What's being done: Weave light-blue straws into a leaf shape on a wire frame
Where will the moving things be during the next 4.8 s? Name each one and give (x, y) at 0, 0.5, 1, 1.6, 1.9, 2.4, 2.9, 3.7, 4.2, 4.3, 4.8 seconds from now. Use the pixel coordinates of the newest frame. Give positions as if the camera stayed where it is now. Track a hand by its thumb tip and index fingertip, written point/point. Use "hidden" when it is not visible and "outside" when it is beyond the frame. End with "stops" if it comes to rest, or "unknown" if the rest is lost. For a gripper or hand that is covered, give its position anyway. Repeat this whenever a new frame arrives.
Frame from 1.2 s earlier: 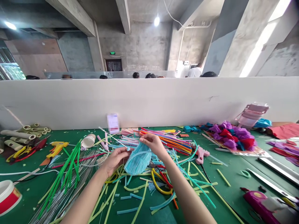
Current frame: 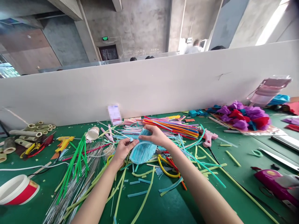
light-blue woven leaf on a wire frame: (143, 150) (144, 148) (141, 144) (145, 147) (146, 147) (146, 148) (146, 148) (145, 146) (147, 146) (149, 147) (128, 154)
left hand: (139, 141)/(136, 146) (139, 141)/(138, 143) (140, 138)/(139, 135) (147, 142)/(148, 137) (146, 142)/(147, 137) (146, 143)/(148, 139) (147, 144)/(149, 139) (144, 142)/(144, 138) (142, 140)/(143, 134) (142, 140)/(141, 133) (128, 137)/(129, 135)
right hand: (139, 137)/(143, 135) (143, 129)/(144, 132) (143, 130)/(144, 130) (150, 131)/(150, 132) (149, 131)/(149, 132) (152, 131)/(154, 131) (153, 131)/(156, 132) (150, 130)/(150, 129) (152, 128)/(152, 130) (151, 128)/(152, 130) (144, 128)/(142, 128)

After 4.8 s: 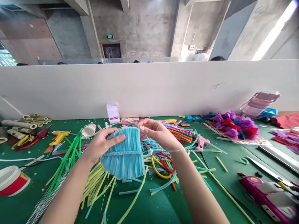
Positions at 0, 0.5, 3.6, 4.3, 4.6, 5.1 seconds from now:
light-blue woven leaf on a wire frame: (123, 152) (119, 153) (114, 181) (126, 151) (127, 151) (130, 154)
left hand: (124, 136)/(126, 134) (122, 136)/(126, 131) (125, 159)/(136, 159) (115, 150)/(125, 147) (116, 150)/(127, 147) (127, 162)/(129, 149)
right hand: (141, 129)/(139, 129) (138, 129)/(138, 135) (141, 160)/(142, 163) (147, 153)/(146, 156) (148, 152)/(147, 156) (150, 156)/(151, 158)

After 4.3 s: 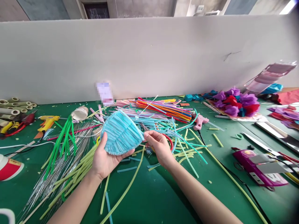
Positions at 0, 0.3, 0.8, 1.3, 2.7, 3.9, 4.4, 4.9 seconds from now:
light-blue woven leaf on a wire frame: (121, 133) (122, 133) (126, 135) (130, 138) (122, 134) (127, 137) (126, 137) (128, 139)
left hand: (109, 133)/(121, 128) (110, 133)/(122, 128) (123, 143)/(125, 131) (126, 144)/(128, 133) (118, 141)/(116, 129) (125, 144)/(125, 132) (124, 144)/(125, 133) (127, 147)/(126, 137)
right hand: (145, 133)/(144, 137) (145, 133)/(145, 137) (148, 136)/(148, 138) (149, 140)/(149, 140) (146, 134)/(143, 140) (149, 140)/(147, 138) (150, 142)/(146, 140) (147, 143)/(144, 142)

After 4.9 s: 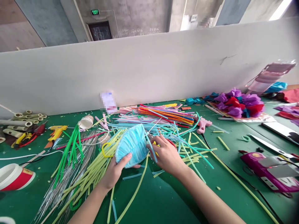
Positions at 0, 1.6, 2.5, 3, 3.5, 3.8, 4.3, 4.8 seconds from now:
light-blue woven leaf on a wire frame: (132, 146) (129, 145) (128, 144) (126, 143) (120, 140) (115, 137) (115, 140) (111, 138)
scissors with yellow and red handles: (163, 144) (163, 144) (163, 144) (163, 144) (163, 144) (156, 145) (170, 146) (183, 142)
left hand: (131, 153)/(129, 143) (125, 149)/(125, 139) (123, 145)/(123, 137) (120, 147)/(120, 141) (130, 151)/(128, 138) (125, 146)/(120, 134) (115, 142)/(118, 136) (111, 138)/(113, 134)

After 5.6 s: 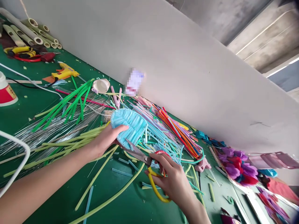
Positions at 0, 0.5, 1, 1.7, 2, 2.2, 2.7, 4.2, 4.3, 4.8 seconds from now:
light-blue woven leaf on a wire frame: (129, 127) (132, 133) (132, 135) (132, 134) (132, 135) (130, 131) (128, 122) (133, 128) (133, 129) (135, 130)
scissors with yellow and red handles: (151, 166) (152, 166) (152, 169) (152, 171) (163, 170) (183, 170) (174, 171) (177, 175) stops
left hand: (129, 126)/(130, 125) (132, 132)/(133, 132) (132, 132)/(134, 132) (131, 133)/(133, 132) (131, 132)/(132, 132) (131, 129)/(132, 127) (130, 127)/(133, 117) (139, 138)/(139, 126) (139, 139)/(139, 127) (141, 142)/(141, 131)
right hand: (149, 171)/(149, 157) (149, 172)/(148, 156) (148, 176)/(146, 162) (147, 175)/(146, 164) (158, 166)/(157, 162) (177, 168)/(180, 162) (178, 173)/(177, 167) (151, 159)/(147, 158) (151, 159)/(147, 157) (153, 158)/(149, 162)

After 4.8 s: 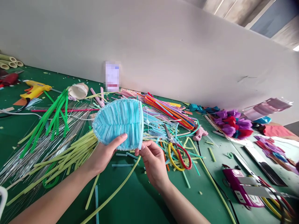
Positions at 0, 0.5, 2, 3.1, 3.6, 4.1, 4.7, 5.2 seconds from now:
light-blue woven leaf on a wire frame: (118, 124) (119, 124) (119, 124) (127, 135) (133, 129) (133, 134) (131, 134) (129, 131)
left hand: (127, 134)/(128, 123) (128, 136)/(128, 125) (125, 133)/(124, 122) (127, 141)/(130, 135) (126, 129)/(125, 120) (126, 131)/(125, 121) (124, 129)/(125, 124) (121, 128)/(122, 126)
right hand: (142, 144)/(141, 149) (143, 142)/(143, 149) (149, 141)/(141, 145) (155, 140)/(150, 143) (143, 148)/(140, 147) (134, 153)/(131, 157) (134, 156)/(135, 151) (138, 150)/(151, 133)

